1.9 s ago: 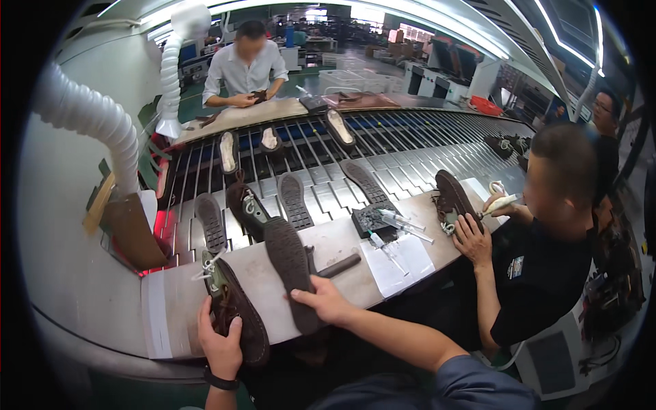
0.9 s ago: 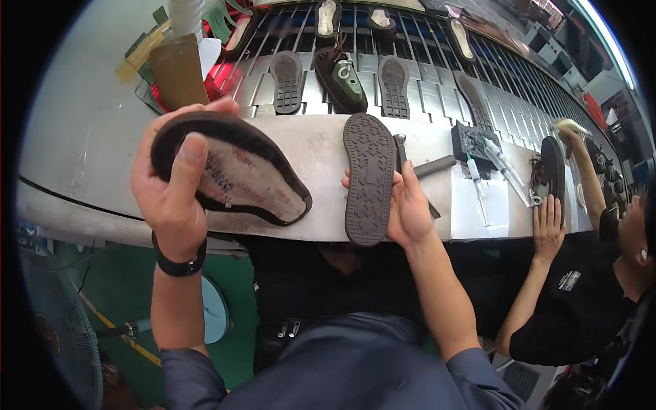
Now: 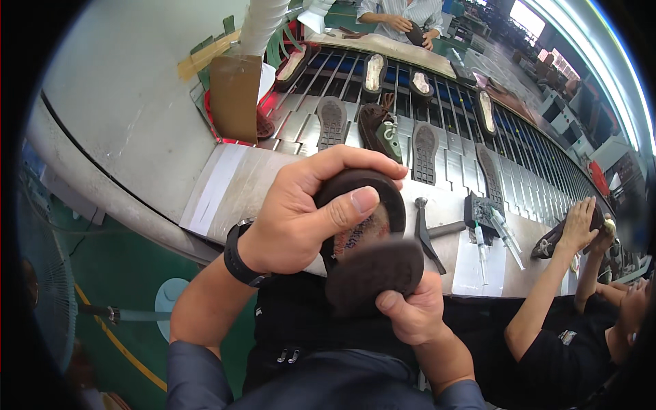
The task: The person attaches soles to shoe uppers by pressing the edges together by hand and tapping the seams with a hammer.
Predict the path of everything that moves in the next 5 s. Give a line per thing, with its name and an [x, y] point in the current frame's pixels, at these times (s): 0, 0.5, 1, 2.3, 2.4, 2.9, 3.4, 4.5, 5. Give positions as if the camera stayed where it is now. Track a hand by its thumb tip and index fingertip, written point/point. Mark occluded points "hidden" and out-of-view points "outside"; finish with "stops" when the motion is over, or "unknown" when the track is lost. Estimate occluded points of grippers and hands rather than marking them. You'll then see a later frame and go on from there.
brown and green moccasin shoe upper: [361, 220] [351, 204] [351, 203] [322, 216] [319, 205] [327, 204] [317, 217] [318, 197] [256, 191]
dark brown rubber sole: [374, 277] [366, 245] [365, 245] [353, 234] [363, 221] [373, 204] [366, 197] [362, 187] [288, 237]
left hand: [367, 186]/[386, 162] [369, 281]/[386, 181] [372, 288]/[389, 186] [346, 144]/[381, 170] [344, 122]/[384, 150] [333, 97]/[384, 130] [350, 118]/[382, 123] [347, 133]/[364, 97] [237, 208]/[280, 161]
right hand: [373, 290]/[361, 272] [367, 269]/[356, 264] [367, 271]/[354, 256] [362, 251]/[349, 241] [375, 230]/[358, 222] [394, 209]/[369, 195] [390, 203]/[369, 183] [381, 172]/[362, 161] [312, 259]/[318, 256]

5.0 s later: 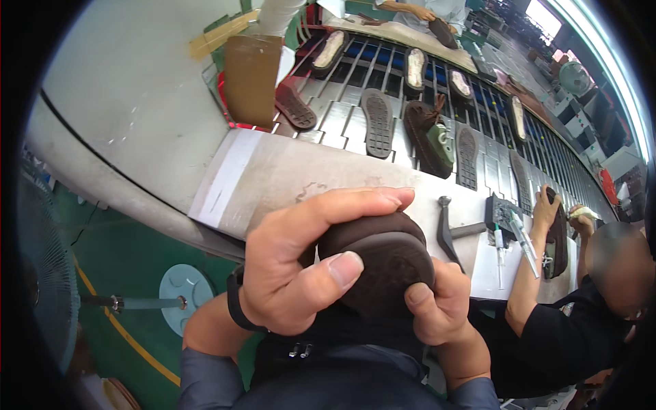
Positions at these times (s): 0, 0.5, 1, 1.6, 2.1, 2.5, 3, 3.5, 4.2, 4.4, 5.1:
brown and green moccasin shoe upper: [367, 231] [339, 257] [320, 253] [310, 260] [330, 230] [321, 236] [321, 234] [331, 231] [322, 203] [314, 211] [316, 214]
dark brown rubber sole: [384, 272] [327, 297] [302, 295] [283, 301] [314, 271] [311, 268] [311, 267] [349, 267] [363, 250] [359, 240] [348, 239]
left hand: [357, 260]/[383, 187] [306, 328]/[325, 226] [286, 275]/[290, 237] [292, 284]/[264, 250] [284, 264]/[282, 248] [289, 263]/[282, 249] [296, 261]/[285, 245] [391, 216]/[382, 174] [345, 225]/[329, 129] [340, 292]/[332, 136] [359, 286]/[350, 161]
right hand: [397, 287]/[393, 278] [347, 305]/[353, 292] [319, 305]/[330, 299] [290, 312]/[318, 309] [335, 277]/[338, 257] [339, 264]/[341, 252] [339, 269]/[340, 256] [423, 271]/[434, 256] [318, 272]/[383, 248] [322, 263]/[375, 237] [324, 264]/[357, 236]

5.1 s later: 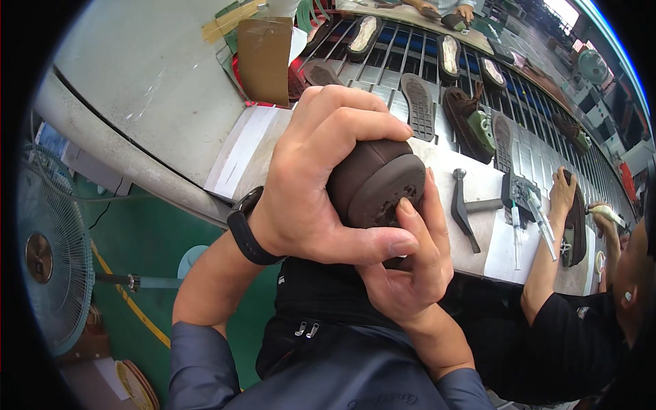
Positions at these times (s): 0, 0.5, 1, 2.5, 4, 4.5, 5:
brown and green moccasin shoe upper: [359, 169] [353, 171] [325, 210] [286, 239] [356, 213] [361, 214] [362, 209]
dark brown rubber sole: [386, 197] [381, 197] [357, 225] [282, 274] [369, 238] [376, 233] [374, 233]
left hand: [397, 243]/[391, 121] [396, 236]/[382, 126] [363, 230]/[353, 166] [243, 259]/[253, 248] [345, 282]/[334, 233] [350, 299]/[346, 232] [350, 296]/[346, 231]
right hand: [360, 227]/[395, 193] [351, 232]/[389, 199] [333, 248]/[358, 223] [306, 267]/[300, 246] [386, 172]/[387, 150] [391, 136]/[384, 154] [389, 143]/[391, 150]

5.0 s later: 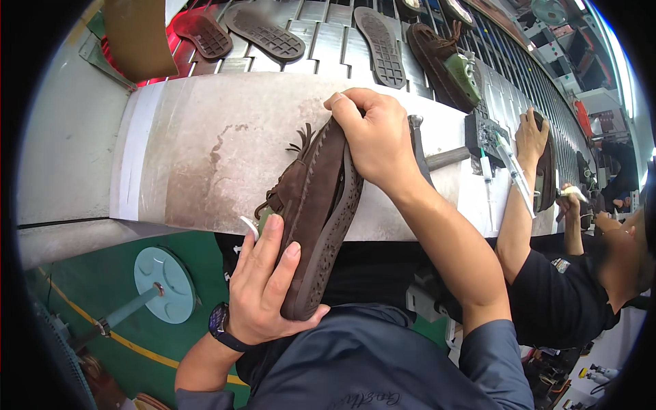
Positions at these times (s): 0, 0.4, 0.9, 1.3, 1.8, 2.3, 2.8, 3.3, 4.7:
brown and green moccasin shoe upper: [311, 197] [308, 203] [303, 204] [304, 208] [302, 211] [299, 218] [270, 191] [327, 175] [314, 179]
dark brown rubber sole: [334, 225] [332, 229] [329, 229] [326, 234] [323, 239] [320, 252] [285, 231] [356, 169] [345, 171]
left hand: [322, 299]/[299, 239] [322, 302]/[292, 230] [321, 301]/[290, 225] [321, 299]/[290, 222] [320, 298]/[288, 221] [323, 296]/[292, 225] [263, 290]/[233, 192] [305, 54]/[295, 81] [295, 65]/[289, 98]
right hand: [333, 96]/[334, 103] [311, 101]/[322, 113] [305, 115]/[315, 117] [306, 114]/[316, 113] [306, 116]/[301, 129] [274, 159]/[299, 145] [284, 134]/[317, 134] [371, 181]/[367, 177] [364, 239]/[390, 244]

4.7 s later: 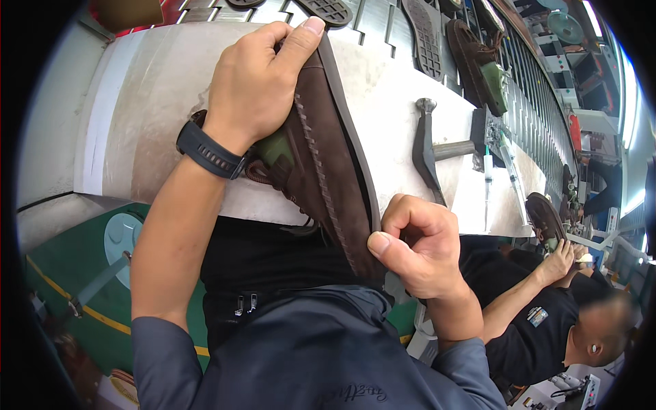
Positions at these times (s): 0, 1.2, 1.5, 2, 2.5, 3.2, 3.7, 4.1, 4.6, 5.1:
left hand: [316, 19]/[295, 58] [306, 25]/[304, 40] [322, 25]/[308, 41] [328, 28]/[316, 38] [326, 25]/[317, 37] [324, 30]/[313, 37] [325, 33]/[312, 40] [325, 33]/[312, 40] [315, 36]/[308, 31] [301, 26]/[305, 36]
right hand: [366, 233]/[393, 240] [367, 239]/[396, 249] [362, 237]/[385, 249] [363, 234]/[395, 244] [357, 220]/[385, 233] [358, 203]/[388, 221] [352, 183]/[380, 197] [350, 174]/[380, 190] [345, 149]/[373, 161] [328, 112]/[355, 107]

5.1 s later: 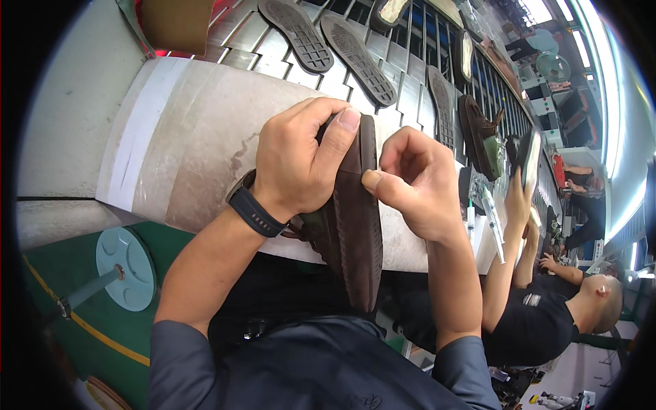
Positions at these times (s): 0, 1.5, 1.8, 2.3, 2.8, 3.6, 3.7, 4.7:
brown and green moccasin shoe upper: [346, 215] [432, 377] [426, 358] [372, 335] [351, 316] [338, 327] [339, 329] [332, 314]
dark brown rubber sole: [376, 213] [470, 366] [440, 363] [393, 327] [374, 310] [344, 293] [343, 298] [344, 291]
left hand: [353, 111]/[348, 113] [396, 392]/[466, 357] [412, 394]/[419, 385] [376, 393]/[383, 387] [364, 385]/[367, 376] [352, 336]/[317, 257] [355, 342]/[319, 260] [278, 257]/[283, 248]
right hand: [361, 179]/[379, 175] [533, 382]/[430, 237] outside/[418, 353] [433, 313]/[387, 283] [378, 321]/[363, 287] [319, 352]/[368, 281] [318, 352]/[367, 285] [379, 335]/[367, 312]

